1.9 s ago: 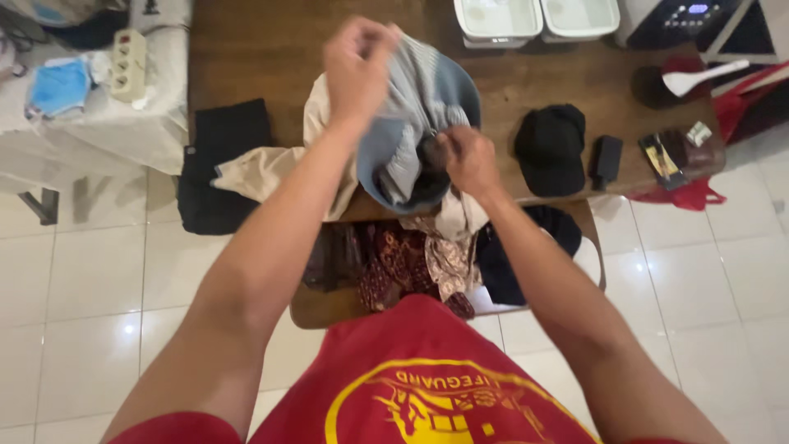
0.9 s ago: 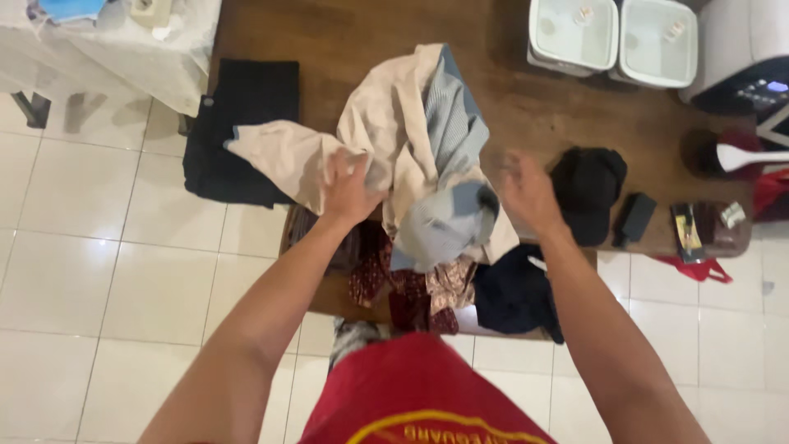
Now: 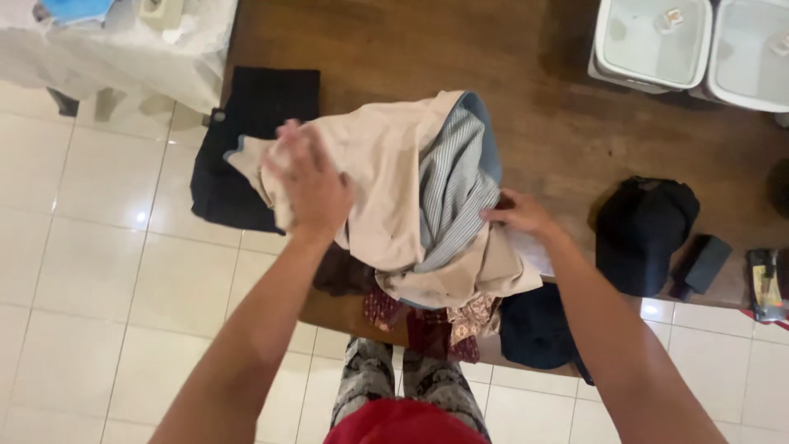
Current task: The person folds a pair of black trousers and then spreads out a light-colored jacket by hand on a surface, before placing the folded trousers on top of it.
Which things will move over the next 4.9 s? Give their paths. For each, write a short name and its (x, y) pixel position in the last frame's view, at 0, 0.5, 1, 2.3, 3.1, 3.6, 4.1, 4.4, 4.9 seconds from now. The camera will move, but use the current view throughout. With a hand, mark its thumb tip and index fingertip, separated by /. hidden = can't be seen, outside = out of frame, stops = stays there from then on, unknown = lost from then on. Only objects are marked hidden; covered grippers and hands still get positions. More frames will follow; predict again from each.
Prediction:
beige jacket with blue checked lining: (401, 191) (409, 200) (459, 225) (486, 275) (579, 162) (558, 185) (537, 180) (503, 213) (771, 12)
left hand: (340, 172)/(308, 127) (394, 157)/(387, 138) (369, 131)/(366, 112) (552, 202)/(560, 195) unknown
right hand: (481, 215)/(490, 190) (452, 202)/(459, 186) (656, 190)/(657, 197) (544, 257)/(542, 210) outside (704, 171)/(702, 137) (672, 214)/(680, 185) (670, 223)/(661, 205) outside

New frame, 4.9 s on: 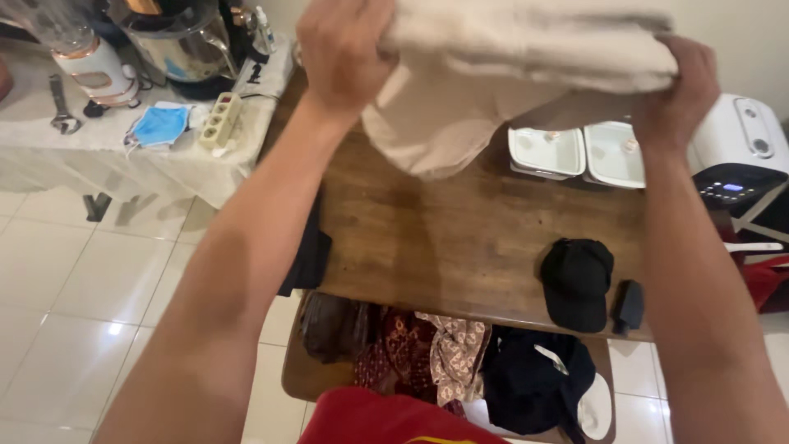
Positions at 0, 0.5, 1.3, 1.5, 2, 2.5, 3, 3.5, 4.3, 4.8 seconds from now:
beige jacket with blue checked lining: (493, 68) (426, 233) (434, 231) (441, 230) (399, 212) (399, 215) (375, 199) (358, 203) (400, 215) (400, 206)
left hand: (382, 43)/(380, 36) (382, 262)/(386, 247) (416, 248)/(405, 218) (410, 234)/(399, 215) (387, 227)/(367, 197) (377, 235)/(350, 209) (361, 235)/(362, 228) (358, 216)/(329, 215) (379, 244)/(361, 248) (422, 209)/(403, 203)
right hand: (653, 79)/(651, 57) (543, 267)/(531, 250) (513, 247)/(531, 245) (496, 206)/(502, 197) (408, 213)/(426, 188) (438, 220)/(443, 229) (390, 223)/(395, 211) (363, 253)/(373, 220) (441, 225)/(457, 232) (436, 229)/(434, 228)

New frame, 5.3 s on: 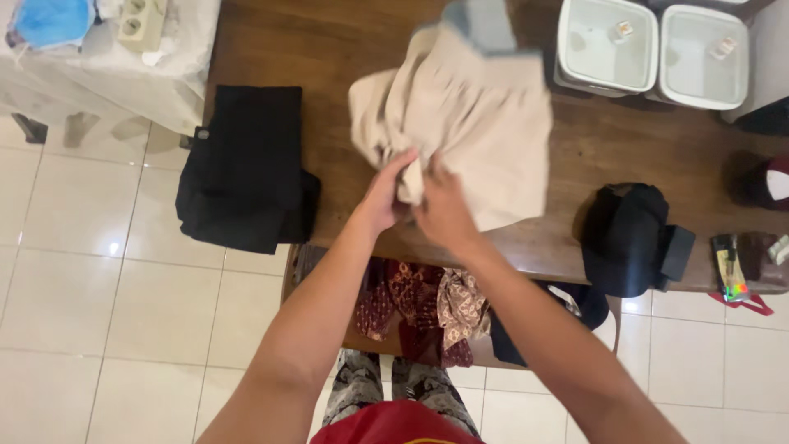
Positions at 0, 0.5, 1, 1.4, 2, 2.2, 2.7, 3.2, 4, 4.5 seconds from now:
beige jacket with blue checked lining: (454, 123) (420, 156) (418, 163) (403, 163) (396, 165) (396, 168) (325, 199) (396, 331) (296, 202) (296, 202)
folded black trousers: (247, 169) (247, 169) (247, 169) (247, 169) (280, 186) (271, 193) (140, 309) (233, 323) (319, 214) (306, 182)
left hand: (409, 157)/(419, 157) (411, 170)/(354, 136) (378, 170)/(353, 137) (277, 162)/(232, 143) (263, 214)/(234, 216) (250, 227)/(245, 222) (139, 343)/(125, 319) (212, 379)/(198, 321) (297, 251)/(268, 237) (308, 258)/(290, 244)
right hand: (415, 207)/(418, 157) (465, 168)/(494, 154) (442, 187)/(483, 161) (414, 209)/(435, 162) (410, 210)/(431, 164) (409, 211)/(430, 165) (339, 237)/(353, 183) (383, 221)/(328, 217) (361, 226)/(372, 187) (360, 254)/(377, 209)

